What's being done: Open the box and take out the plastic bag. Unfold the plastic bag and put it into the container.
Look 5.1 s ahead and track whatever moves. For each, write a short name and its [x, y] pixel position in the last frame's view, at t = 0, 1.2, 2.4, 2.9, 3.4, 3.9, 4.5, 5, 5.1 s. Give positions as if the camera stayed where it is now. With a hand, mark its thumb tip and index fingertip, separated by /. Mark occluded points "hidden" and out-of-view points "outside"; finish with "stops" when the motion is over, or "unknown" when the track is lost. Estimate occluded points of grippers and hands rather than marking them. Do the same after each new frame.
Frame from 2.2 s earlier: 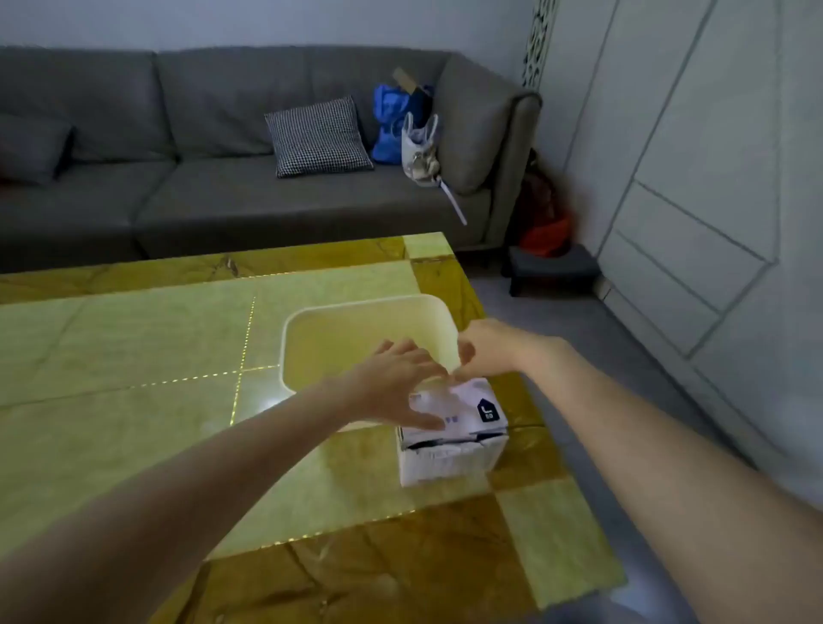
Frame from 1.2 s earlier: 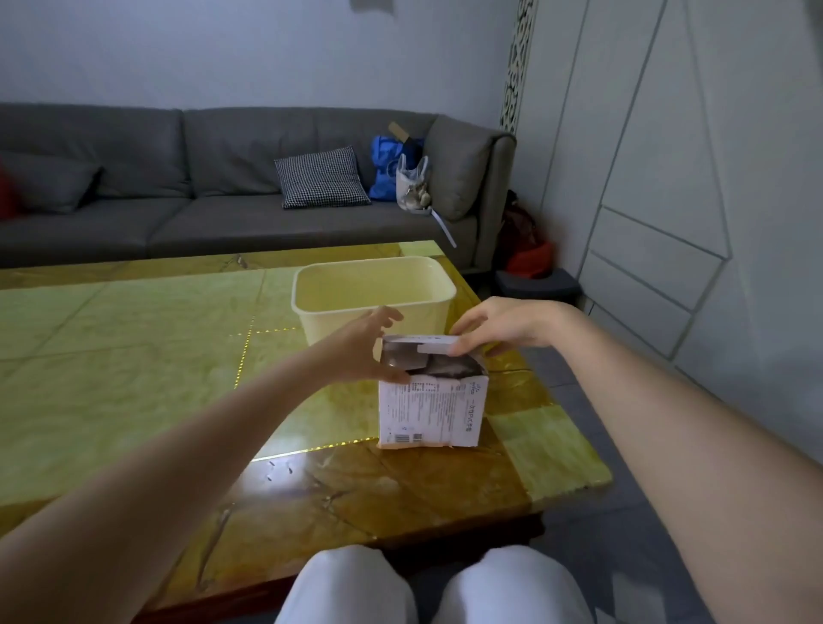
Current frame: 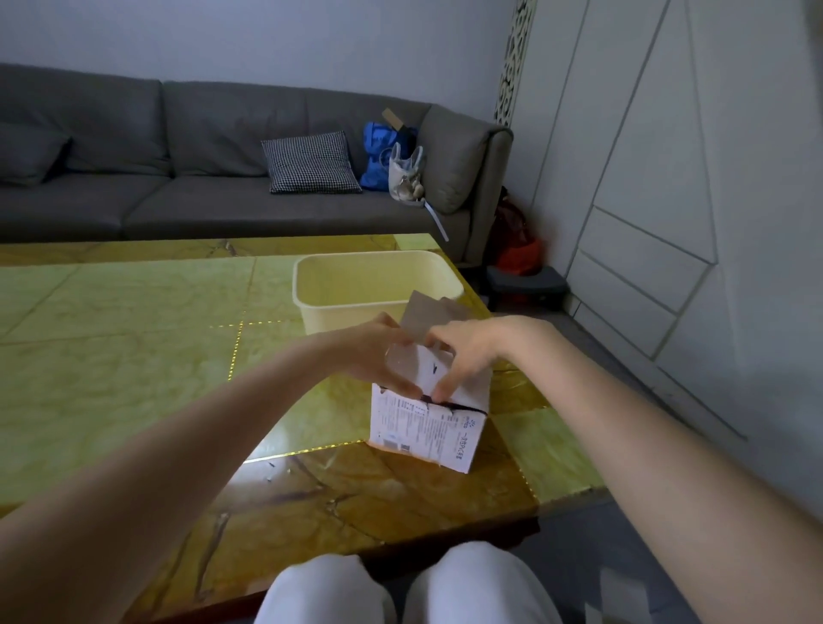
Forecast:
small white cardboard box: [431, 409] [468, 392] stops
clear plastic bag: hidden [478, 355] [427, 275] [367, 224] [397, 207] [384, 221] [388, 279] hidden hidden
left hand: [418, 392]/[418, 337] [440, 344]/[467, 305] [399, 239]/[401, 244] [352, 201]/[356, 199] [357, 210]/[357, 207] [345, 231]/[336, 227] [362, 284]/[370, 278] [351, 319]/[348, 310] [355, 317]/[350, 309]
right hand: [427, 398]/[422, 346] [522, 366]/[507, 356] [457, 242]/[467, 230] [405, 244]/[384, 260] [418, 235]/[424, 226] [441, 202]/[449, 183] [410, 280]/[411, 279] [414, 290]/[412, 292] [411, 299]/[410, 300]

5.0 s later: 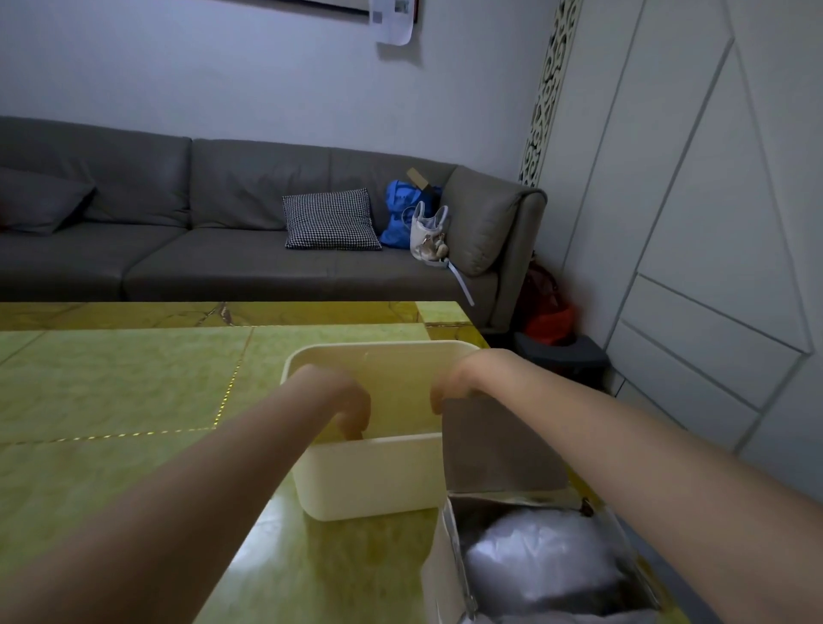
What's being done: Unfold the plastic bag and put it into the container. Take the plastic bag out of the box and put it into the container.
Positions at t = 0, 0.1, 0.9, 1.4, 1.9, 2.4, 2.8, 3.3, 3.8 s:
small white cardboard box: [540, 566] [540, 566] [529, 596] [522, 564] [520, 583] [574, 589] stops
clear plastic bag: hidden hidden [522, 566] [545, 509] [529, 520] [529, 459] [521, 462] [458, 348] [441, 376]
left hand: [358, 436]/[356, 416] [364, 433]/[358, 414] [492, 537]/[496, 506] [504, 508]/[485, 476] [517, 513]/[521, 502] [485, 400]/[496, 394] [508, 459]/[504, 416] [395, 347]/[400, 352] [405, 298]/[422, 332]
right hand: [446, 396]/[441, 393] [442, 407]/[439, 403] [538, 542]/[526, 530] [518, 493]/[546, 477] outside/[552, 550] [555, 603]/[553, 499] [516, 337]/[522, 316] [571, 279]/[571, 270] [481, 293]/[457, 307]

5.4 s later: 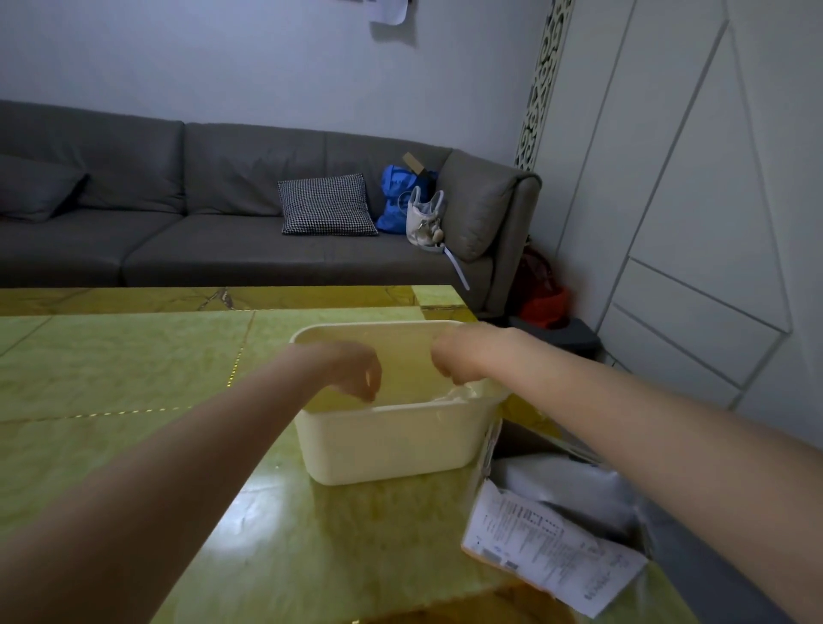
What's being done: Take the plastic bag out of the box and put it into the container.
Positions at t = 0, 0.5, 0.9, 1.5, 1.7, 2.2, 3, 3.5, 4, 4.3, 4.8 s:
small white cardboard box: [556, 530] [549, 536] [538, 529] stops
clear plastic bag: hidden [537, 483] [525, 482] [541, 368] [511, 344] [440, 399] [403, 314] [416, 373] [428, 387] hidden hidden
left hand: [366, 394]/[369, 391] [509, 477]/[509, 466] [495, 507]/[489, 483] [495, 469]/[481, 430] [497, 396]/[455, 312] [428, 339]/[426, 358] [393, 330]/[384, 319] [369, 398]/[381, 368] [361, 414]/[369, 411] [364, 413]/[369, 413] [468, 390]/[483, 399]
right hand: [459, 368]/[452, 366] [548, 496]/[588, 486] [537, 468]/[548, 465] [574, 265]/[569, 281] [564, 244]/[567, 270] [478, 373]/[453, 292] [429, 218]/[423, 223] [463, 368]/[458, 350] [446, 328]/[432, 324] [443, 394]/[437, 394] [516, 448]/[544, 443]

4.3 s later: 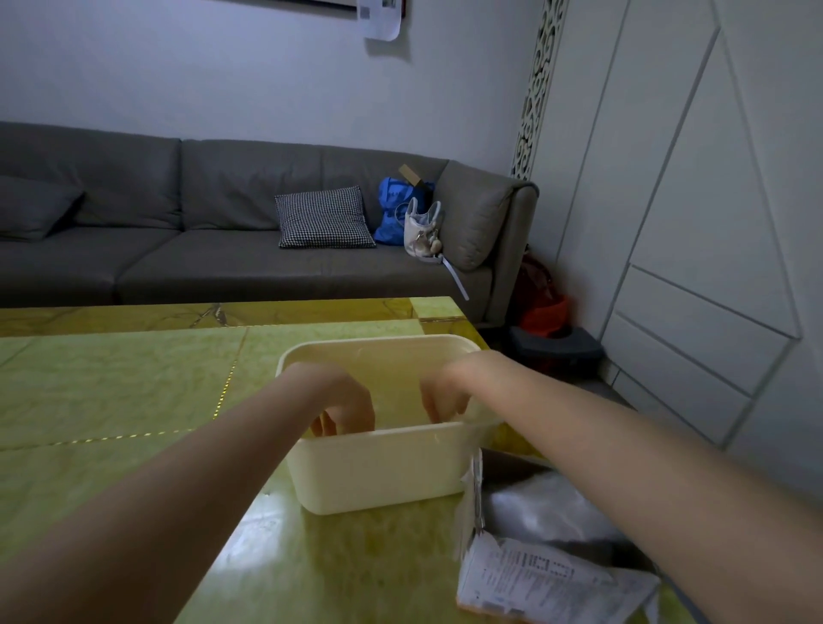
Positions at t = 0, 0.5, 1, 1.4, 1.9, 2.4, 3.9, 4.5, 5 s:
small white cardboard box: [556, 553] [556, 553] [550, 564] [548, 568] [551, 562] [551, 562] [551, 562] [551, 562] [547, 569]
clear plastic bag: hidden hidden [541, 504] [530, 411] [451, 402] [465, 352] [434, 402] hidden hidden
left hand: [358, 436]/[365, 434] [468, 413]/[484, 422] [503, 523]/[505, 460] [509, 499]/[486, 405] [442, 334]/[451, 357] [399, 367]/[392, 379] [378, 430]/[388, 416] [389, 404]/[393, 388] [513, 521]/[503, 487]
right hand: [442, 413]/[436, 412] [522, 476]/[552, 470] [529, 480]/[525, 474] [523, 306]/[551, 295] [527, 304]/[547, 326] [525, 218]/[500, 229] [432, 337]/[422, 331] [445, 394]/[445, 389] [542, 505]/[528, 488]

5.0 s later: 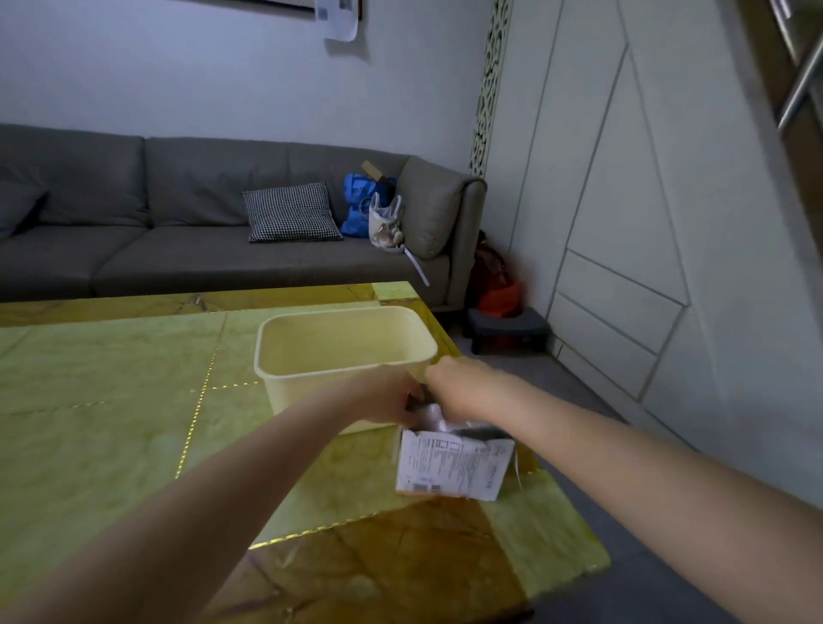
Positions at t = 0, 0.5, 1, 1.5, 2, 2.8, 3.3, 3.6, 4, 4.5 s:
clear plastic bag: [433, 416] [446, 379] [383, 344] [353, 292] [398, 323] [340, 329] [358, 368] [350, 369] [338, 370] hidden
left hand: [426, 417]/[425, 402] [415, 421]/[413, 403] [394, 312]/[399, 320] [325, 254]/[325, 259] [374, 300]/[338, 259] [278, 340]/[279, 322] [329, 380]/[329, 380] unknown
right hand: [447, 407]/[440, 400] [417, 348]/[432, 335] [407, 291]/[420, 287] [380, 264]/[369, 299] [431, 238]/[427, 252] [392, 305]/[398, 319] [396, 352]/[384, 346] [382, 348]/[374, 344] [379, 345]/[379, 342] [440, 408]/[441, 415]

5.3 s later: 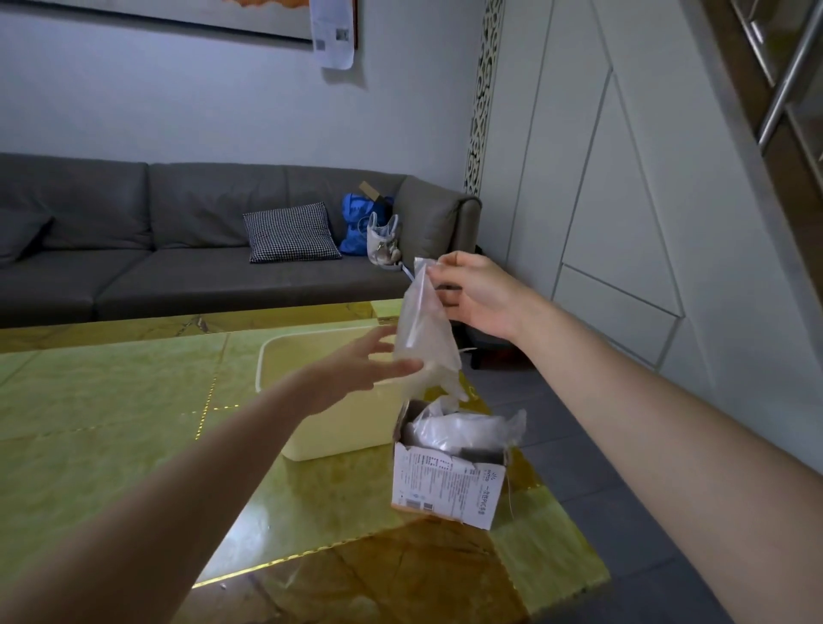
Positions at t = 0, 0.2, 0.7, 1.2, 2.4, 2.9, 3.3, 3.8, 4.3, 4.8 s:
clear plastic bag: [426, 332] [411, 318] [377, 289] [343, 315] [338, 364] [371, 384] hidden hidden hidden hidden
clear plastic bag: hidden hidden hidden hidden hidden hidden hidden [435, 417] [419, 389] [397, 312]
left hand: [435, 371]/[412, 333] [412, 350]/[417, 321] [338, 296]/[332, 303] [282, 328]/[271, 330] [333, 317]/[345, 304] unknown
right hand: [422, 272]/[433, 267] [413, 271]/[417, 255] [407, 284]/[404, 305] [406, 275]/[404, 280] [380, 337]/[382, 338] [375, 351]/[374, 344] [395, 380]/[389, 380] [397, 391]/[426, 389] [395, 338]/[398, 347] [451, 263]/[458, 251]

